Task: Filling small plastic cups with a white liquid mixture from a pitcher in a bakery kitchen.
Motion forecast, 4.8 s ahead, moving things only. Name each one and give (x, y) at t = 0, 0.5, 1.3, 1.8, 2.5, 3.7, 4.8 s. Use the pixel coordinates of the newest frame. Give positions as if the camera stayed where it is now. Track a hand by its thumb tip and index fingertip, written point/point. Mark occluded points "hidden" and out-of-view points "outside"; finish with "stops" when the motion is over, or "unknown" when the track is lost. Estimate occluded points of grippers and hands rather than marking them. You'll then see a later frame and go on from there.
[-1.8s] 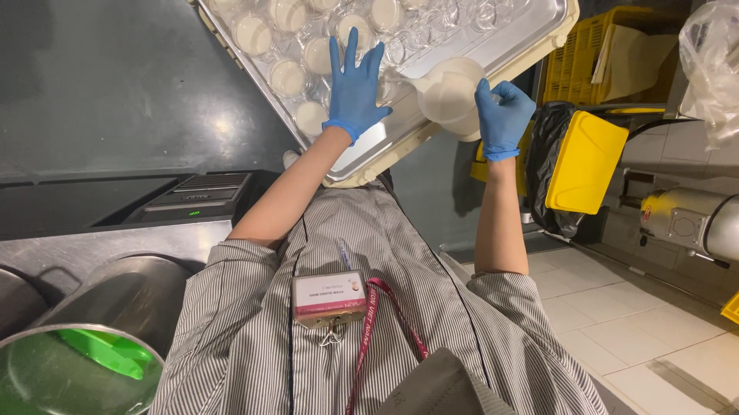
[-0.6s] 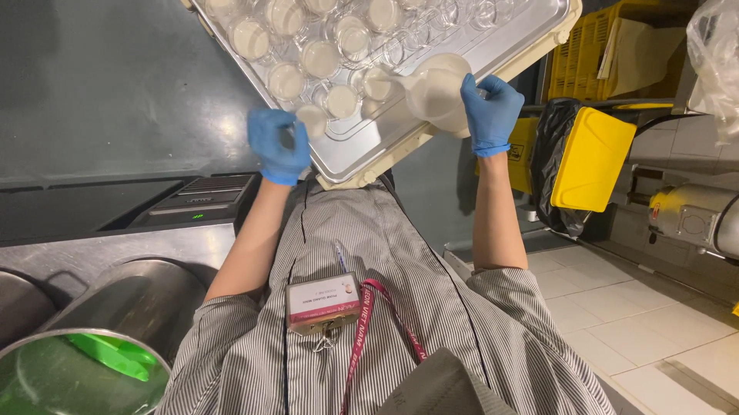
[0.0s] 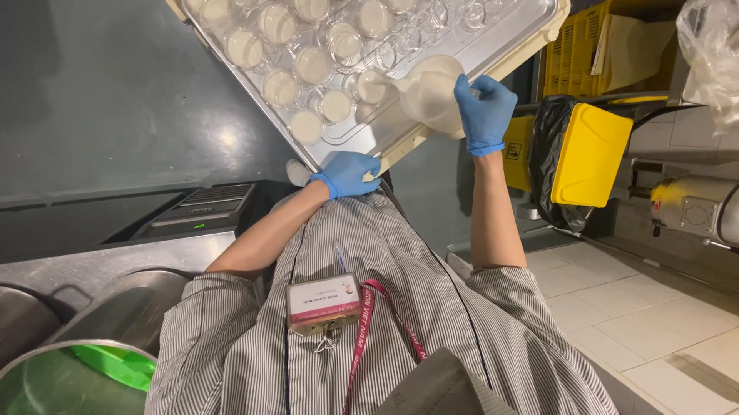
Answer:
translucent plastic pitcher: (433, 93) (438, 93) (444, 77) (441, 78) (440, 76) (451, 71) (453, 71)
left hand: (378, 184)/(372, 173) (375, 182)/(370, 175) (365, 188)/(359, 180) (360, 183)/(364, 176) stops
right hand: (462, 77)/(471, 97) (473, 75)/(480, 101) (472, 52)/(480, 74) (466, 55)/(476, 78) (468, 54)/(477, 77) (474, 51)/(482, 68) (472, 47)/(484, 67)

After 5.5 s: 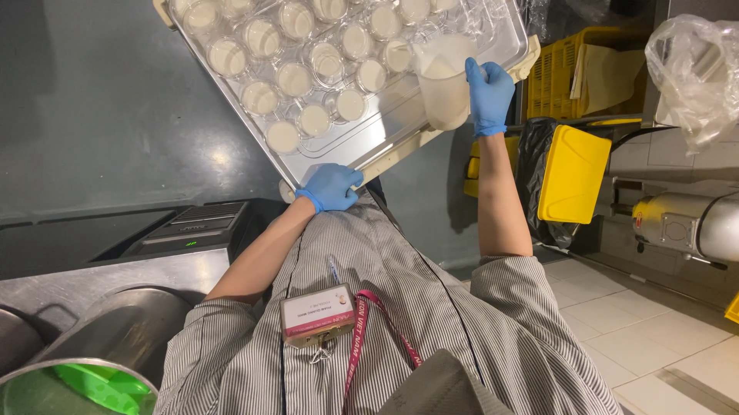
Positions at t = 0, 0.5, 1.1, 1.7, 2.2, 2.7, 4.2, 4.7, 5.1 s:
translucent plastic pitcher: (445, 81) (467, 74) (457, 78) (452, 72) (453, 73) (454, 79) (457, 75) (491, 86) (494, 88)
left hand: (351, 190)/(353, 183) (380, 157)/(371, 139) (391, 93)/(362, 48) (392, 88)/(368, 50) (393, 91)/(366, 51) (410, 145)/(403, 137) (400, 157)/(394, 156) stops
right hand: (469, 60)/(473, 80) (503, 65)/(507, 82) (480, 73)/(485, 84) (465, 64)/(476, 77) (467, 62)/(478, 76) (464, 64)/(477, 78) (487, 72)/(485, 87) (516, 74)/(516, 86) (510, 73)/(516, 82)

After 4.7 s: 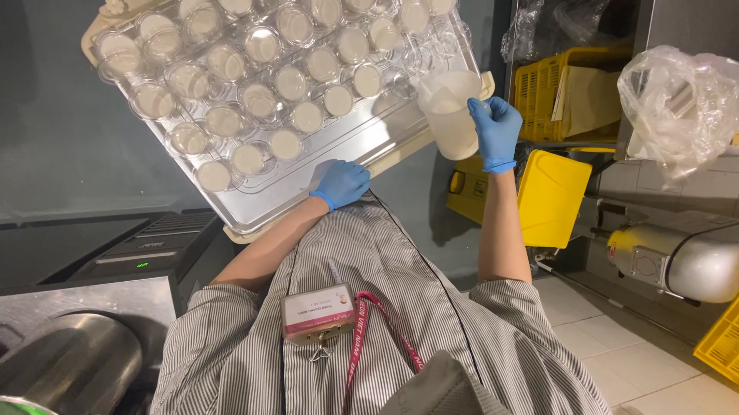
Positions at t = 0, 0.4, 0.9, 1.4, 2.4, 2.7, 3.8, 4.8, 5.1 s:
translucent plastic pitcher: (450, 113) (453, 115) (453, 114) (449, 115) (447, 113) (449, 113) (460, 85) (448, 92) (459, 86)
right hand: (473, 101)/(474, 113) (467, 100)/(474, 108) (464, 97)/(472, 104) (460, 97)/(469, 105) (459, 96)/(469, 104) (462, 97)/(468, 105) (480, 70)/(483, 84) (466, 78)/(470, 90) (485, 71)/(488, 86)

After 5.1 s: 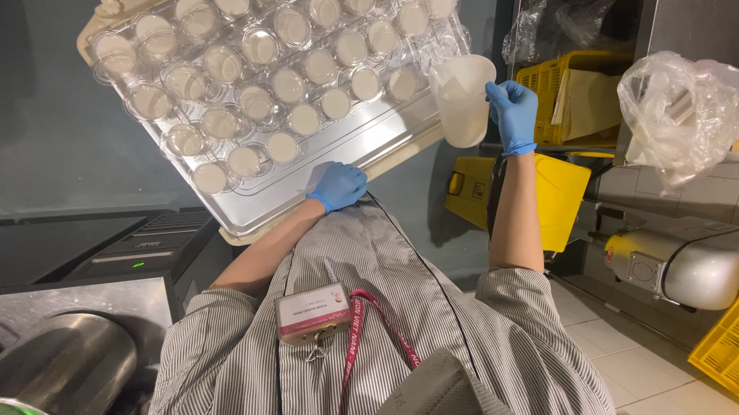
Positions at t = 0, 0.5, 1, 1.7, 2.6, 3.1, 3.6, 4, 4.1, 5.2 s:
translucent plastic pitcher: (462, 99) (473, 95) (475, 93) (474, 92) (474, 91) (479, 89) (495, 82) stops
right hand: (487, 86)/(490, 101) (488, 73)/(500, 84) (487, 70)/(499, 80) (485, 68)/(498, 76) (485, 67)/(496, 74) (503, 69)/(505, 83) (513, 55)/(520, 68) (508, 53)/(517, 58) stops

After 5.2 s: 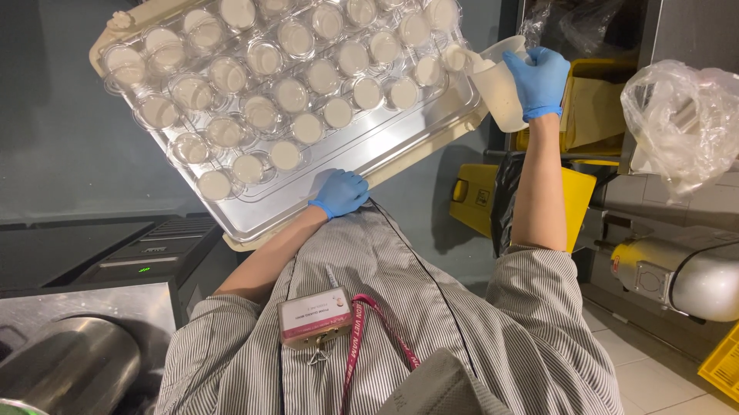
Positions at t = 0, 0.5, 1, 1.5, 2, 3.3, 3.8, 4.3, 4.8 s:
translucent plastic pitcher: (499, 83) (499, 82) (500, 83) (472, 75) (413, 96) (443, 108) (246, 231) (97, 271) (48, 281)
left hand: (366, 193)/(360, 192) (367, 192)/(359, 191) (367, 192)/(360, 190) (369, 191)/(363, 189) (370, 191)/(362, 189) (376, 203)/(368, 198) (322, 244)/(315, 245) (205, 313)/(205, 326) (165, 320)/(165, 334)
right hand: (507, 54)/(520, 57) (508, 52)/(520, 57) (516, 54)/(524, 56) (503, 64)/(505, 76) (413, 91)/(428, 89) (483, 111)/(483, 118) (277, 216)/(280, 216) (126, 278)/(137, 279) (80, 298)/(95, 285)

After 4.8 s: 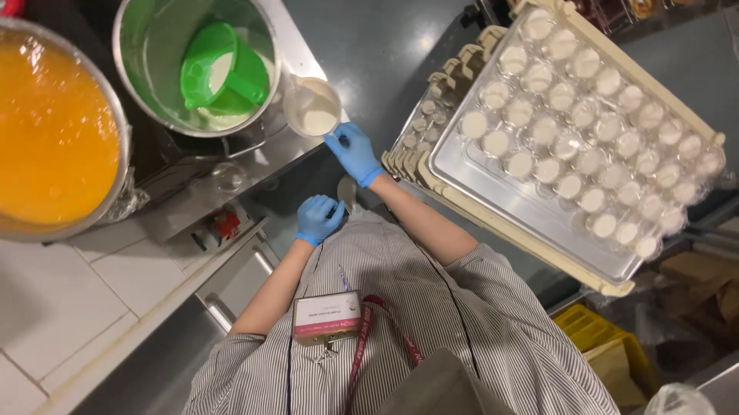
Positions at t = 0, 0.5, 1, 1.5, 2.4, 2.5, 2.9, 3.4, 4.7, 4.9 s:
translucent plastic pitcher: (311, 106) (297, 146) stops
stack of clear plastic cups: (225, 181) (225, 181) (225, 181) (225, 181) (225, 181) (225, 181) (225, 181) (225, 181) (302, 193) (373, 152)
left hand: (342, 201)/(332, 210) (430, 189)/(430, 183) (492, 196)/(500, 181) (500, 188)/(503, 175) (569, 240)/(581, 226) (570, 244)/(584, 231) (574, 250)/(592, 232) (548, 242)/(560, 226) (311, 204)/(292, 184) (374, 203)/(342, 185)
right hand: (326, 137)/(336, 138) (474, 165)/(468, 161) (502, 189)/(502, 174) (558, 213)/(550, 201) (605, 238)/(602, 229) (608, 242)/(604, 237) (616, 247)/(616, 234) (612, 253)/(610, 250) (304, 200)/(301, 171) (388, 174)/(386, 154)

